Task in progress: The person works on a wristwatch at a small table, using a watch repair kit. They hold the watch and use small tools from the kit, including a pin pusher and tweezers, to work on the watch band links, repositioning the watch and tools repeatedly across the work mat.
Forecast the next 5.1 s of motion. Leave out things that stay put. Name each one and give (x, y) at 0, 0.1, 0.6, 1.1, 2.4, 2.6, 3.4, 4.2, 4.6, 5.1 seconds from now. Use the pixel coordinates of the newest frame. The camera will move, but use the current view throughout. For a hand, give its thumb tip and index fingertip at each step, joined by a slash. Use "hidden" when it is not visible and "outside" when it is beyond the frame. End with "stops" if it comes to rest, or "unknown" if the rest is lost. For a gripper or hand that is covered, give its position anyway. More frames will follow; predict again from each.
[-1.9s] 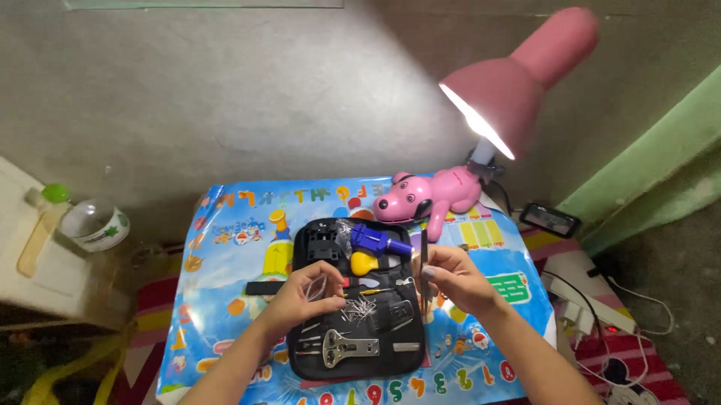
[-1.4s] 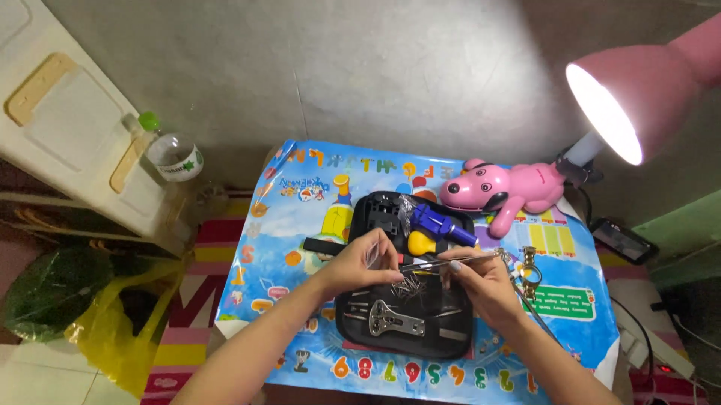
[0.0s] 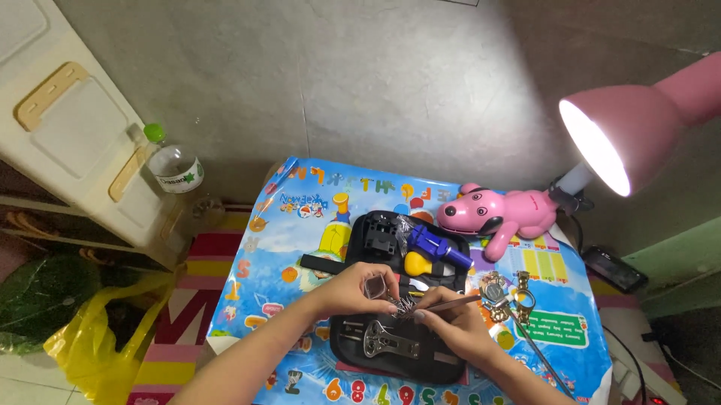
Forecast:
metal tweezers: (447, 305) (458, 300) (464, 295) (457, 298) (453, 296) (463, 294) (450, 318) (447, 312) (453, 311) (457, 315)
small clear plastic container: (375, 287) (376, 290) (380, 297) (372, 285) (374, 292) (373, 292) (379, 307) (370, 299) (367, 295) (381, 305)
left hand: (392, 313)/(392, 302) (392, 312)/(390, 305) (398, 317)/(395, 310) (393, 305)/(391, 297) (394, 312)/(390, 305) (394, 313)/(389, 305) (402, 328)/(396, 322) (398, 321)/(402, 314) (394, 309)/(392, 311) (401, 323)/(398, 316)
right hand: (420, 316)/(419, 312) (432, 310)/(432, 308) (440, 301)/(439, 292) (433, 306)/(433, 305) (430, 306)/(431, 304) (436, 302)/(437, 299) (423, 330)/(425, 326) (430, 320)/(432, 316) (439, 316)/(441, 311) (434, 322)/(436, 316)

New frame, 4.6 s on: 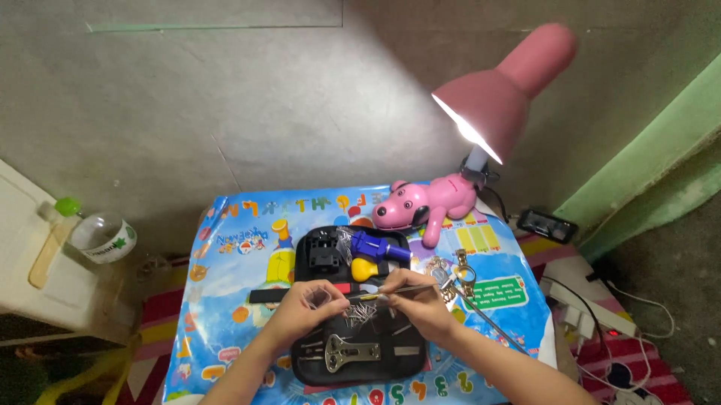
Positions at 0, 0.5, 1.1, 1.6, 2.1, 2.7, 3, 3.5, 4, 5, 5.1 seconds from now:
metal tweezers: (397, 292) (401, 296) (407, 273) (391, 300) (389, 304) (384, 334) (391, 326) (408, 310) (417, 279) (400, 288) (403, 286)
small clear plastic container: (317, 299) (332, 305) (323, 295) (323, 292) (322, 292) (321, 293) (321, 294) (337, 313) (328, 302) stops
left hand: (345, 306)/(344, 308) (354, 317)/(350, 311) (349, 304)/(347, 302) (347, 302)/(347, 292) (345, 302)/(346, 293) (346, 303)/(344, 297) (346, 303)/(344, 298) (354, 326)/(356, 313) (352, 314)/(351, 307) stops
right hand: (385, 301)/(386, 296) (383, 307)/(382, 301) (391, 280)/(390, 278) (375, 322)/(376, 317) (375, 327)/(374, 322) (369, 342)/(368, 337) (376, 337)/(372, 333) (379, 319)/(380, 312) (392, 287)/(393, 278) (383, 298)/(381, 297) (385, 297)/(383, 294)

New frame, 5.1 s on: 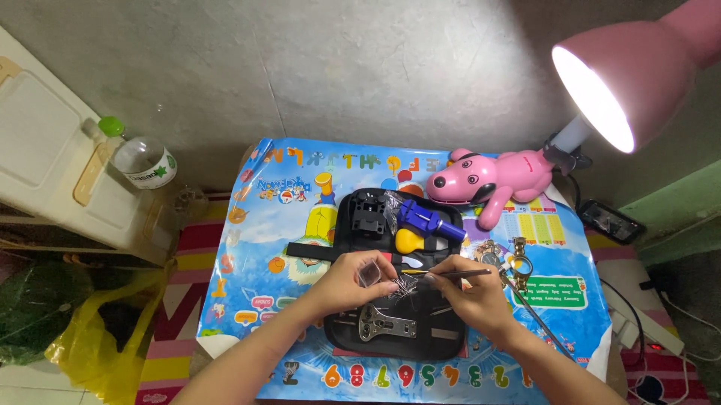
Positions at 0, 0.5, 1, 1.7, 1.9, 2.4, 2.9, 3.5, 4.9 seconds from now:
metal tweezers: (454, 275) (448, 295) (456, 271) (454, 268) (455, 274) (460, 260) (451, 270) (463, 278) (449, 270)
small clear plastic container: (370, 273) (378, 292) (365, 271) (365, 271) (373, 284) (372, 283) (368, 275) (372, 277) (362, 265)
left hand: (393, 291)/(390, 282) (391, 306)/(393, 293) (392, 287)/(391, 280) (391, 288)/(389, 280) (393, 303)/(395, 291) (392, 303)/(396, 292) (392, 294)/(393, 286) (393, 297)/(394, 287) (389, 280)/(389, 273)
right hand: (432, 283)/(430, 279) (420, 304)/(418, 296) (430, 278)/(429, 273) (436, 273)/(436, 270) (441, 279)/(442, 273) (443, 259)/(439, 258) (430, 274)/(430, 274) (448, 285)/(447, 279) (428, 280)/(425, 277)

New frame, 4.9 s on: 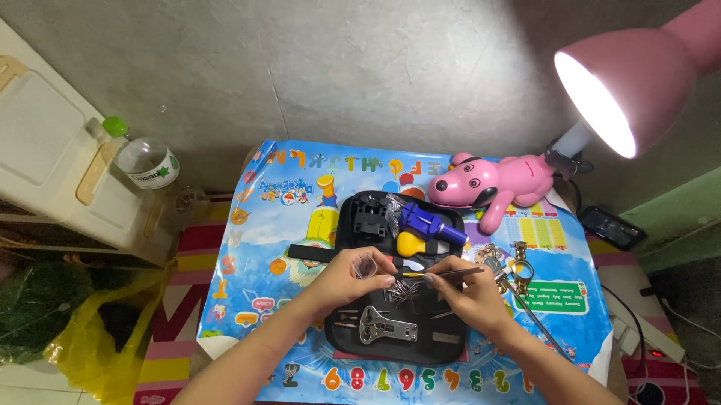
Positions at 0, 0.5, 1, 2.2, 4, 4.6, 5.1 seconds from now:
metal tweezers: (451, 273) (445, 276) (457, 271) (461, 271) (454, 263) (454, 281) (453, 289)
small clear plastic container: (364, 268) (366, 268) (375, 284) (368, 282) hidden hidden (333, 281)
left hand: (390, 283)/(391, 276) (390, 283)/(391, 276) (393, 299)/(394, 290) (392, 295)/(393, 290) unknown
right hand: (430, 283)/(427, 280) (426, 284)/(425, 281) (440, 277)/(437, 270) (439, 274)/(436, 266) (434, 282)/(440, 269) (436, 293)/(442, 274) (435, 300)/(440, 283)

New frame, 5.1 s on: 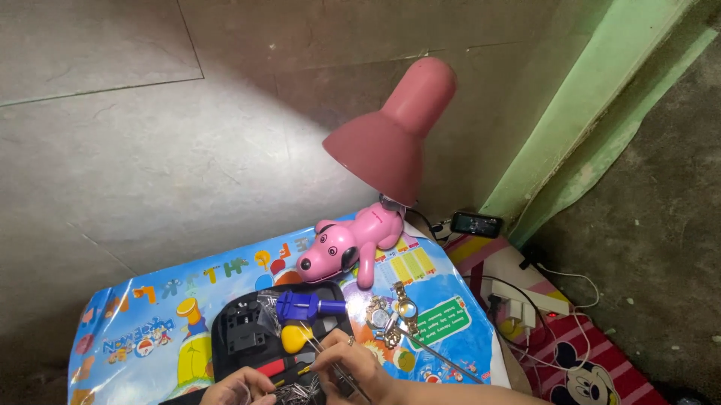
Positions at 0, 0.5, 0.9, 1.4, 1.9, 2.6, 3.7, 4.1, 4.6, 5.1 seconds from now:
metal tweezers: (336, 363) (317, 373) (364, 391) (353, 386) (356, 388) outside outside stops
small clear plastic container: (240, 396) outside outside outside outside outside stops
left hand: (271, 399)/(270, 387) outside/(291, 398) outside outside outside/(272, 397) outside stops
right hand: (325, 382)/(317, 367) (324, 404)/(333, 370) outside outside/(349, 404) outside/(354, 399) outside outside stops

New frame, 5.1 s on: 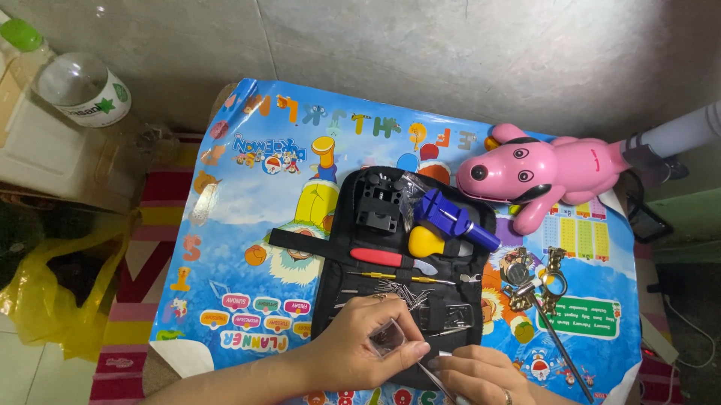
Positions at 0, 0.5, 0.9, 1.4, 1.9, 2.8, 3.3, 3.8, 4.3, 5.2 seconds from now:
metal tweezers: (438, 384) (438, 384) (439, 384) (439, 384) (439, 384) (440, 385) (441, 384) (442, 384) (442, 383) (469, 306)
small clear plastic container: (386, 337) (386, 338) (386, 338) (386, 338) (387, 338) (388, 339) (388, 338) (388, 338) (388, 338) (370, 289)
left hand: (422, 351)/(410, 348) (423, 352)/(411, 348) (422, 352)/(410, 348) (422, 352)/(410, 347) (422, 353)/(410, 348) (423, 352)/(412, 348) (422, 352)/(412, 348) (422, 352)/(412, 348) (422, 352)/(412, 348) (397, 295)/(386, 293)
right hand: (437, 392)/(440, 378) (437, 391)/(442, 377) (441, 392)/(443, 378) (443, 392)/(442, 378) (442, 392)/(443, 379) (441, 391)/(444, 378) (448, 394)/(444, 379) (454, 394)/(444, 379) (451, 396)/(444, 378) (438, 300)/(446, 299)

